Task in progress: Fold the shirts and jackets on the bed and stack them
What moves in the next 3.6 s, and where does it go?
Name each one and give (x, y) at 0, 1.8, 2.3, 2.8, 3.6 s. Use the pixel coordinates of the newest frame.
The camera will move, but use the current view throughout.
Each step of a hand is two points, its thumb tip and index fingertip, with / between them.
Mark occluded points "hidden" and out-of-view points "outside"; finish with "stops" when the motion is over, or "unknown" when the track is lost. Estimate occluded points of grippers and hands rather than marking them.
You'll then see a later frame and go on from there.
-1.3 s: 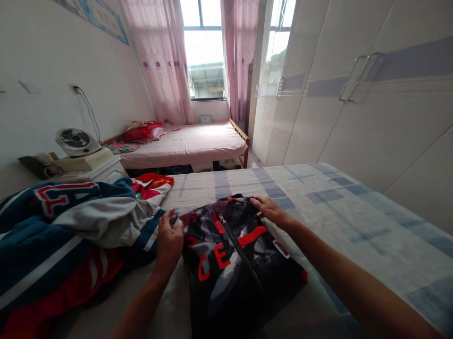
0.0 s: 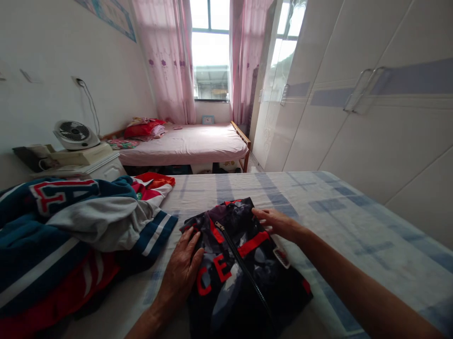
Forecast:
black jacket with red lettering: (242, 271) (366, 223) stops
teal varsity jacket with gray sleeves: (71, 229) (71, 229) (71, 229) (79, 227) (233, 250)
left hand: (201, 247)/(201, 232) (198, 247)/(202, 237) (195, 252)/(198, 239) outside outside

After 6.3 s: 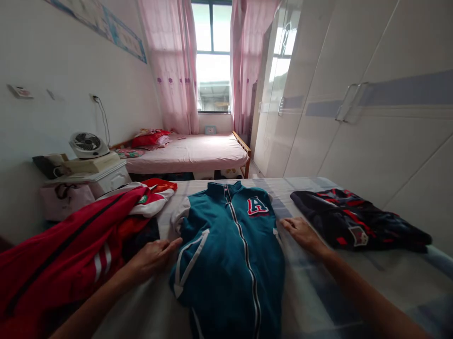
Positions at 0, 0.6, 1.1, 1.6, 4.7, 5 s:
teal varsity jacket with gray sleeves: (230, 254) (230, 273) (218, 282) (251, 236) (231, 131) (235, 227)
left hand: (183, 239)/(173, 259) (154, 230)/(155, 229) unknown
right hand: (282, 221)/(281, 225) (320, 231)/(321, 230) (244, 223)/(250, 213) (315, 171)/(320, 174) unknown

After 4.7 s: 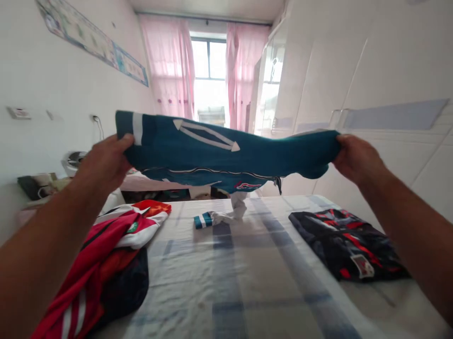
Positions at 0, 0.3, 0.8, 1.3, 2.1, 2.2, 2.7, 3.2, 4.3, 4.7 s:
teal varsity jacket with gray sleeves: (226, 157) (233, 258) (228, 266) (231, 265) (229, 262) (223, 262) (218, 262) (222, 272) (228, 249) (232, 259)
left hand: (138, 139)/(140, 137) (158, 282)/(158, 279) (147, 298)/(148, 282) (166, 259)/(158, 258) (206, 290)/(218, 276) (211, 302)/(227, 283) (214, 309)/(227, 282) (190, 235)/(190, 229) (266, 200)/(262, 199) (233, 201)/(237, 194)

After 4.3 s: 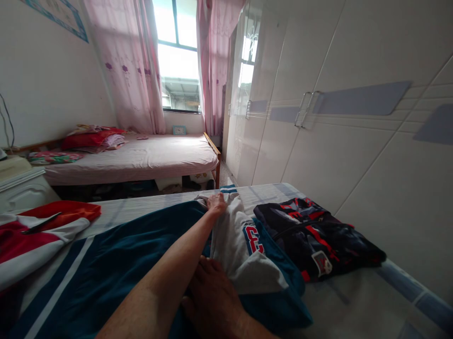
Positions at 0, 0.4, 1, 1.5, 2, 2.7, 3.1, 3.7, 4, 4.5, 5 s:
teal varsity jacket with gray sleeves: (170, 264) (163, 287) (161, 293) (160, 295) (160, 297) (163, 297) (164, 296) (171, 287) (177, 283) (173, 292) (172, 304)
left hand: (229, 193)/(226, 191) (175, 201)/(183, 190) (128, 329)/(144, 286) outside/(60, 326) (64, 293)/(76, 283) outside outside (101, 244)/(109, 226) (110, 244)/(118, 227) (75, 250)/(86, 243) (32, 314)/(71, 296)
right hand: (181, 302)/(178, 271) (180, 303)/(180, 275) outside/(187, 314) (279, 281)/(270, 277) (276, 275)/(270, 272) (281, 289)/(275, 286) (237, 311)/(222, 287) (214, 198)/(222, 193) (222, 195)/(224, 196) (234, 199)/(231, 197) (247, 242)/(241, 240)

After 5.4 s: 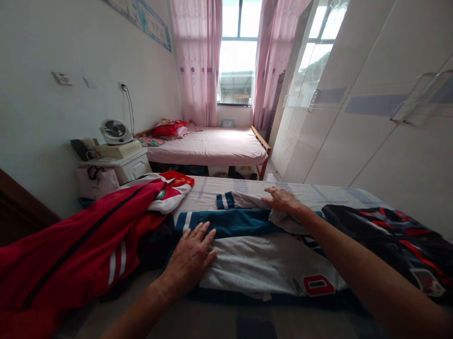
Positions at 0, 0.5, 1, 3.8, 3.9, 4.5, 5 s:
left hand: (215, 249)/(217, 231) (216, 250)/(215, 238) (236, 256)/(257, 237) unknown
right hand: (264, 198)/(265, 193) (273, 182)/(267, 177) (325, 256)/(300, 234) (312, 236)/(303, 237) (308, 229)/(302, 232) (311, 212)/(313, 221) (314, 208)/(315, 212)

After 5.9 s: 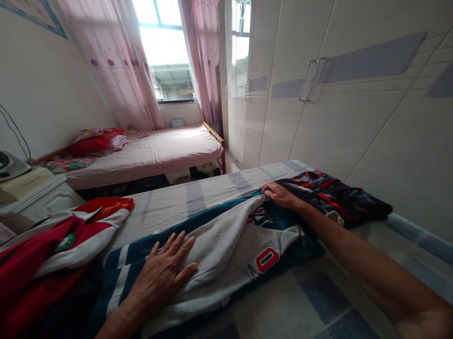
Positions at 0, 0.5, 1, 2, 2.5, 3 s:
teal varsity jacket with gray sleeves: (219, 254) (218, 259) (219, 258) (225, 255) (219, 260) (173, 292)
left hand: (194, 263)/(195, 237) (187, 270)/(189, 245) (145, 307)/(142, 271) (118, 290)/(122, 283) (126, 286)/(137, 282) unknown
right hand: (264, 191)/(261, 193) (288, 201)/(279, 191) (294, 243)/(287, 221) (233, 268)/(223, 249) (233, 268)/(223, 249) (191, 278)/(186, 250)

